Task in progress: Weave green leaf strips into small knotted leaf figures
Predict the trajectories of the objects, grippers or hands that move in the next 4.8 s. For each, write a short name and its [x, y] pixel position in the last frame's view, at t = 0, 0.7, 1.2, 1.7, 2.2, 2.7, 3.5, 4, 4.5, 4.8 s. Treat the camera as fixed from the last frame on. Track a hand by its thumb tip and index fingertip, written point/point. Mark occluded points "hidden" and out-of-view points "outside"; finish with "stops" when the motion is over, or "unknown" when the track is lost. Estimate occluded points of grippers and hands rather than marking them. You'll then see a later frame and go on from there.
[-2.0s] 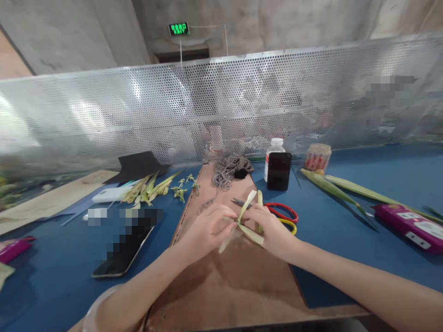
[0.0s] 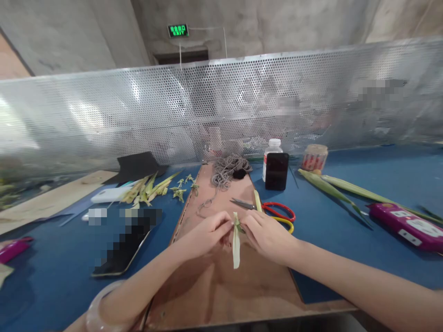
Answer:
left hand: [235, 221]/[232, 231] [236, 225]/[239, 230] [230, 216]/[232, 222] [232, 221]/[235, 223] [233, 223]/[237, 223] [233, 223]/[233, 218] [232, 222]/[233, 214] [234, 229]/[234, 220] [242, 237]/[241, 224] [240, 247]/[245, 229]
right hand: [245, 228]/[245, 233] [249, 229]/[243, 230] [245, 223]/[242, 226] [249, 228]/[244, 228] [249, 232]/[248, 234] [246, 224]/[243, 227] [246, 231]/[245, 234] [247, 236]/[249, 241] [245, 232]/[245, 237] [247, 239]/[247, 242]

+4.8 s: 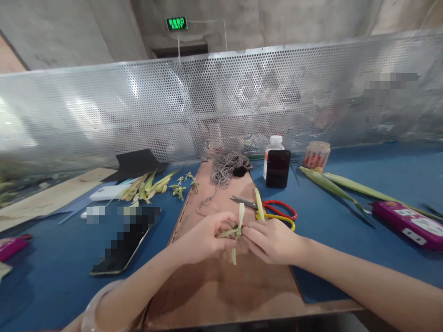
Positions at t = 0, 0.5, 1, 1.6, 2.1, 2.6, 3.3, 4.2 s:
knotted green leaf figure: [238, 231] [236, 230] [237, 220] [236, 219] [236, 226] [237, 225] [237, 226] [237, 219]
left hand: [241, 247]/[246, 227] [237, 228]/[239, 225] [227, 209]/[235, 215] [234, 224]/[239, 215] [235, 232]/[238, 223] [228, 210]/[227, 225] [235, 225]/[232, 233] [235, 224]/[232, 222]
right hand: [248, 238]/[248, 241] [246, 233]/[246, 237] [245, 224]/[241, 228] [242, 220]/[242, 229] [241, 230]/[241, 235] [247, 229]/[248, 236] [247, 233]/[248, 238] [244, 212]/[245, 207]

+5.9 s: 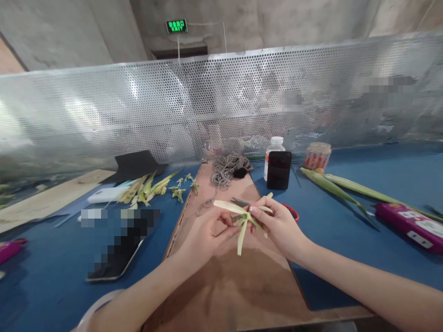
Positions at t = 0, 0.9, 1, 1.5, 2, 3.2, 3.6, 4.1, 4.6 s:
knotted green leaf figure: [246, 217] [241, 223] [242, 224] [243, 227] [243, 231] [242, 224] [241, 222] [233, 213] [237, 217]
left hand: [237, 225]/[230, 225] [238, 225]/[241, 224] [237, 225]/[241, 224] [240, 230]/[240, 233] [240, 235]/[236, 241] [239, 228]/[237, 236] [236, 226]/[238, 234] [228, 219]/[229, 224] [233, 224]/[234, 231]
right hand: [251, 208]/[256, 212] [244, 214]/[249, 216] [243, 215]/[248, 217] [244, 218]/[249, 221] [243, 221]/[247, 225] [248, 216]/[251, 222] [249, 215]/[251, 221] [253, 212]/[255, 203] [245, 223]/[241, 224]

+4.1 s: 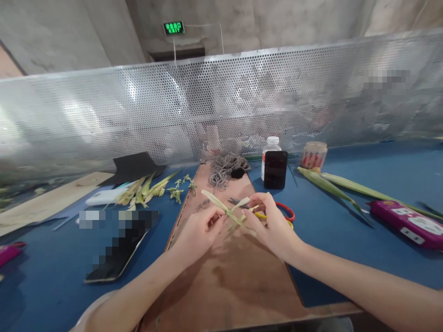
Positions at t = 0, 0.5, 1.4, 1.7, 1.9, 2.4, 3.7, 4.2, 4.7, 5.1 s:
knotted green leaf figure: [229, 213] [233, 217] [238, 221] [238, 222] [239, 217] [235, 217] stops
left hand: [224, 219]/[226, 223] [229, 223]/[230, 231] [232, 228]/[235, 232] [231, 227]/[235, 232] [231, 222]/[233, 238] [235, 224]/[234, 226] [233, 222]/[230, 221] stops
right hand: [248, 211]/[250, 203] [241, 223]/[237, 224] [247, 228]/[241, 232] [247, 227]/[241, 232] [245, 224]/[239, 226] [242, 221]/[240, 229] [234, 226]/[232, 228] [236, 227]/[230, 232] [236, 238]/[229, 238] [239, 220]/[238, 226]

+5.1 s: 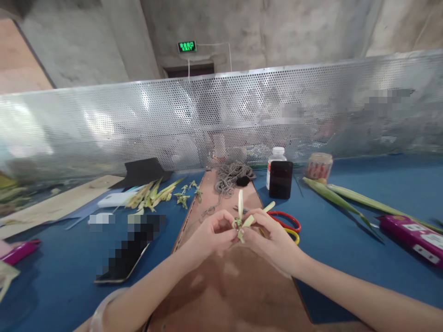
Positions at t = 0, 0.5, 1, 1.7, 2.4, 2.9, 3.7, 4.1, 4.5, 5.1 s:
left hand: [241, 231]/[237, 229] [243, 235]/[237, 229] [236, 225]/[231, 226] [240, 233]/[234, 232] [241, 243]/[232, 239] [238, 229]/[226, 228] [237, 235]/[232, 232] [239, 236]/[237, 227] [242, 237]/[242, 229] [238, 228]/[242, 230]
right hand: [245, 228]/[244, 234] [244, 230]/[245, 237] [246, 232]/[237, 231] [243, 235]/[242, 238] [242, 237]/[247, 236] [258, 237]/[241, 229] [241, 232]/[242, 224] [240, 230]/[237, 222] [240, 232]/[238, 219] [241, 228]/[243, 225]

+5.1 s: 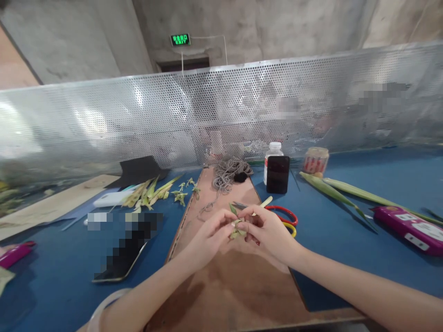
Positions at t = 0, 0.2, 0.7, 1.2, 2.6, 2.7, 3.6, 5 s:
left hand: [235, 223]/[240, 225] [233, 217]/[237, 225] [231, 214]/[232, 224] [232, 215]/[234, 222] [236, 221]/[237, 223] [237, 220]/[235, 224] [237, 220]/[237, 223] [245, 233]/[241, 234]
right hand: [238, 223]/[240, 220] [239, 222]/[240, 219] [243, 218]/[242, 219] [246, 217]/[244, 220] [250, 218]/[238, 222] [250, 216]/[239, 221] [255, 221]/[235, 217] [257, 220]/[239, 221]

